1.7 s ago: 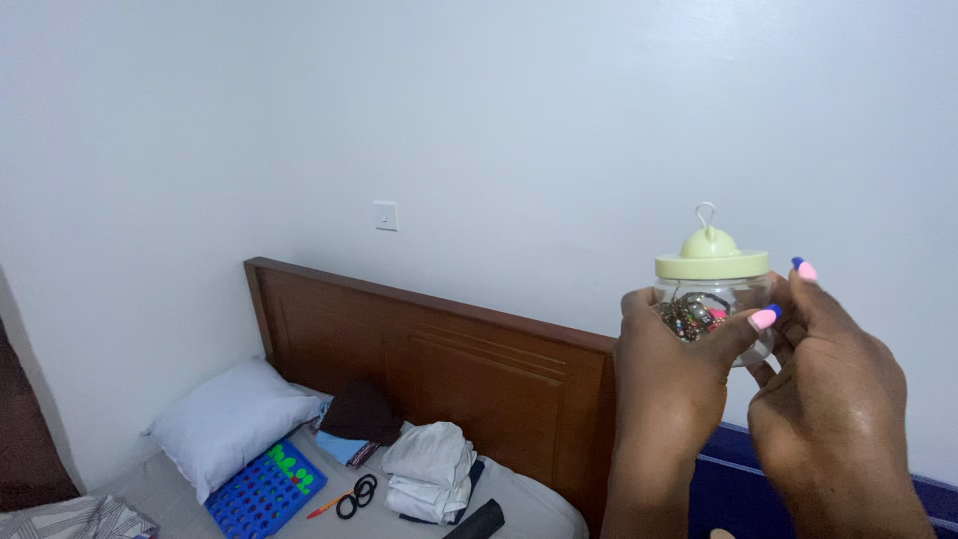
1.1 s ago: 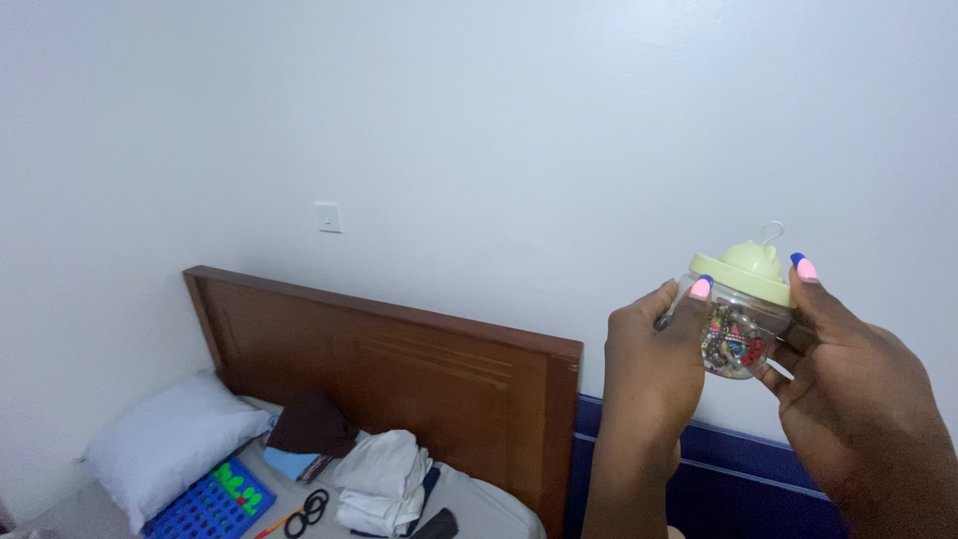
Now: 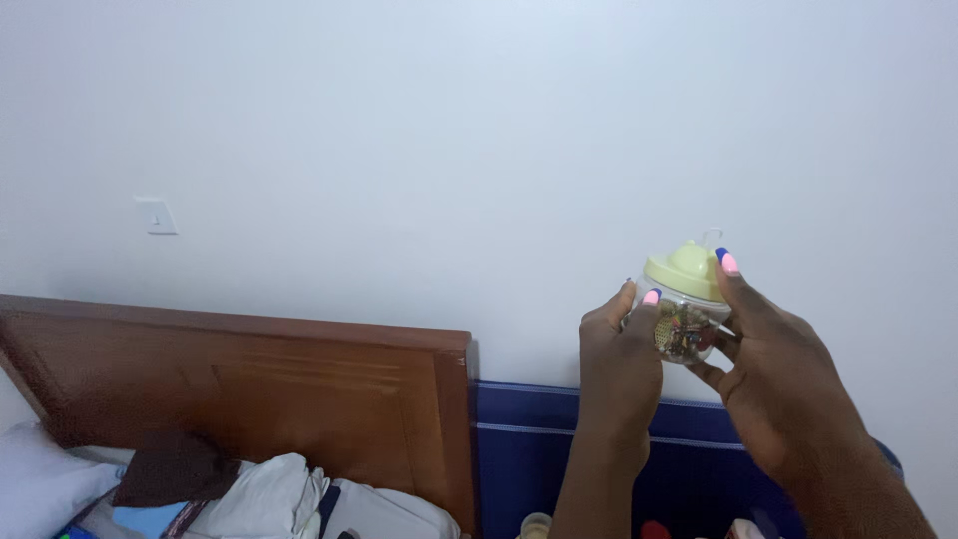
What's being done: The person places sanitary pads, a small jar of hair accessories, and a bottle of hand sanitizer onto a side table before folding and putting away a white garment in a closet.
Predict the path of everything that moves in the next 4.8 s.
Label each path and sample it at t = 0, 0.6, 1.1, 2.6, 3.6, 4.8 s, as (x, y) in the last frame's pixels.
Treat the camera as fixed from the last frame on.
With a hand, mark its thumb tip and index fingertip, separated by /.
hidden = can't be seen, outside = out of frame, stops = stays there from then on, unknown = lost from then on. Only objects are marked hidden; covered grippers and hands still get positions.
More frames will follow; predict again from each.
small clear jar of hair accessories with a pale green lid: (684, 305) (611, 340) (601, 415) outside outside outside
left hand: (645, 298)/(639, 289) (600, 350)/(622, 334) (610, 422)/(618, 395) outside outside outside
right hand: (736, 261)/(693, 295) (666, 328)/(670, 328) (662, 418)/(680, 392) outside outside outside

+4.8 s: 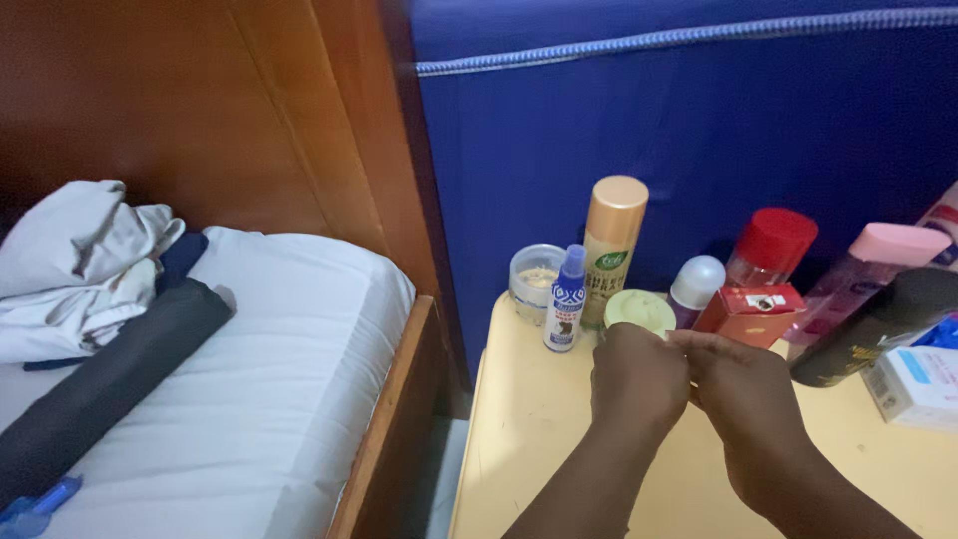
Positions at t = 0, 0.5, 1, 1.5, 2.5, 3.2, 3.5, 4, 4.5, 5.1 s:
left hand: (669, 345)/(659, 356) (706, 313)/(675, 306) (726, 113)/(687, 128) unknown
right hand: (677, 350)/(659, 347) (705, 303)/(674, 304) (747, 122)/(702, 136) outside unknown

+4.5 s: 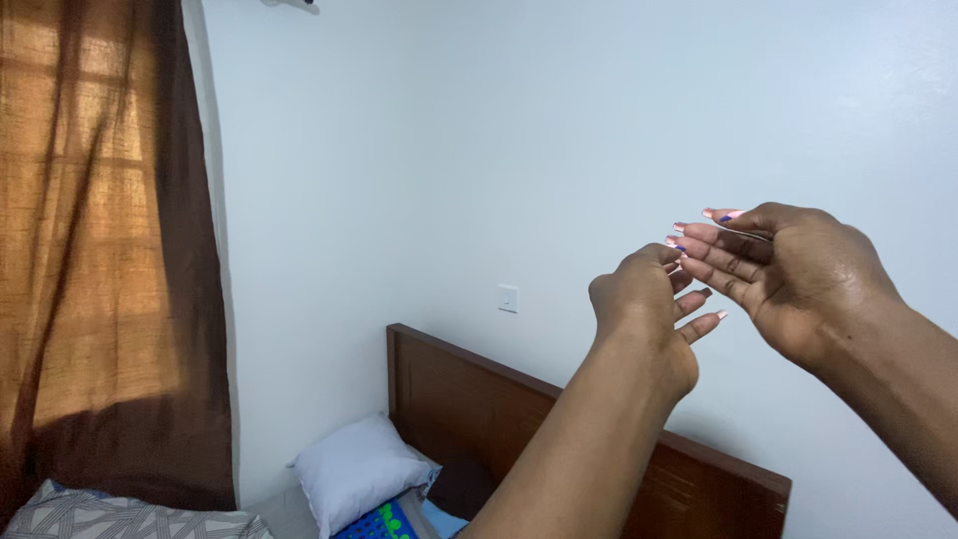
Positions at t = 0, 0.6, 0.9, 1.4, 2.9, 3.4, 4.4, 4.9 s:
left hand: (660, 259)/(681, 260) (542, 270)/(563, 270) (501, 273)/(517, 276) (445, 310)/(461, 314) (399, 485)/(411, 486) outside outside outside
right hand: (756, 224)/(721, 227) (627, 252)/(609, 250) (569, 263)/(553, 260) (500, 303)/(485, 300) (437, 454)/(424, 458) (440, 519)/(429, 525) outside outside

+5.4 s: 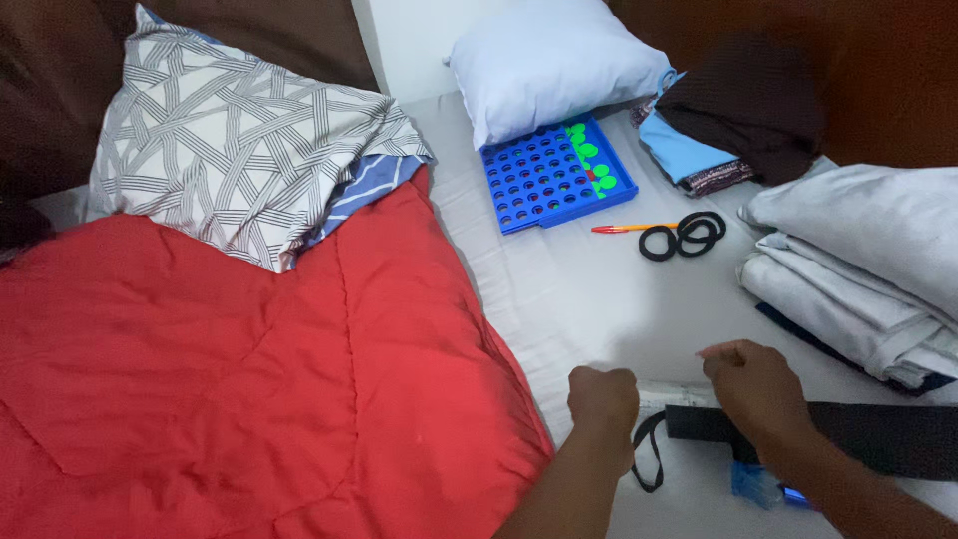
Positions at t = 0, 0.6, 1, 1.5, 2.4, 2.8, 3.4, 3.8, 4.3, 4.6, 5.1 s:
small clear hand sanitizer bottle: (663, 398) (667, 400) (659, 391) (656, 375) (775, 300) (871, 285) outside outside outside outside hidden
left hand: (630, 384)/(615, 383) (634, 399)/(640, 393) (627, 405)/(610, 385) (634, 400)/(615, 377) (759, 327)/(748, 287) (830, 343)/(831, 303) outside outside outside outside unknown
right hand: (708, 368)/(704, 366) (679, 409)/(701, 384) (676, 415)/(700, 390) (670, 409)/(691, 372) (765, 263)/(785, 290) (830, 292)/(849, 306) outside outside outside outside unknown

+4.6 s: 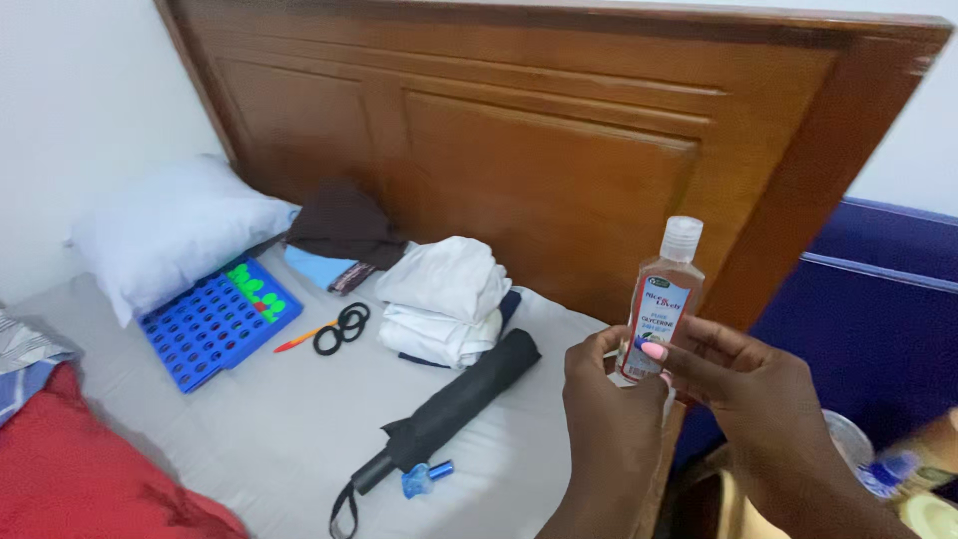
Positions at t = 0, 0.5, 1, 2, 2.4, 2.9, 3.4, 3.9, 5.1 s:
small clear hand sanitizer bottle: (659, 308) (922, 417) outside outside outside outside outside outside outside
left hand: (660, 370)/(626, 333) (839, 452)/(775, 392) outside outside outside outside outside outside/(887, 531) outside
right hand: (658, 350)/(655, 332) (814, 436)/(806, 409) outside outside outside outside outside outside outside

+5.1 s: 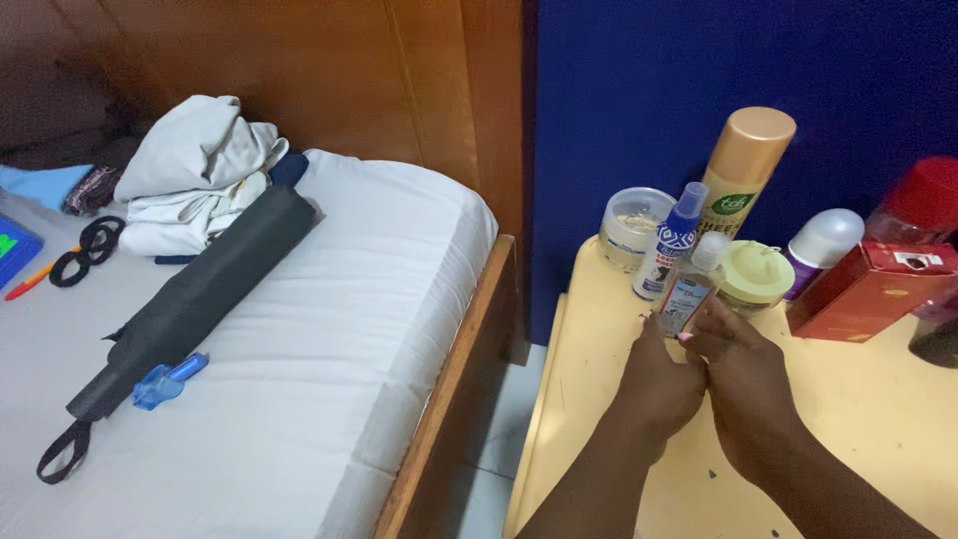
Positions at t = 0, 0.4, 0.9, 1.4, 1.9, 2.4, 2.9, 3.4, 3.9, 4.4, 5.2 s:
small clear hand sanitizer bottle: (687, 295) (691, 289) (684, 253) (684, 253) (684, 253) (684, 253) hidden hidden hidden hidden hidden
left hand: (708, 358)/(682, 311) (710, 352)/(669, 306) (690, 375)/(650, 319) (658, 343)/(642, 321) (708, 229)/(684, 213) outside unknown
right hand: (689, 333)/(690, 293) (690, 327)/(684, 290) (696, 346)/(704, 320) (725, 340)/(742, 314) (769, 210)/(771, 155) outside unknown

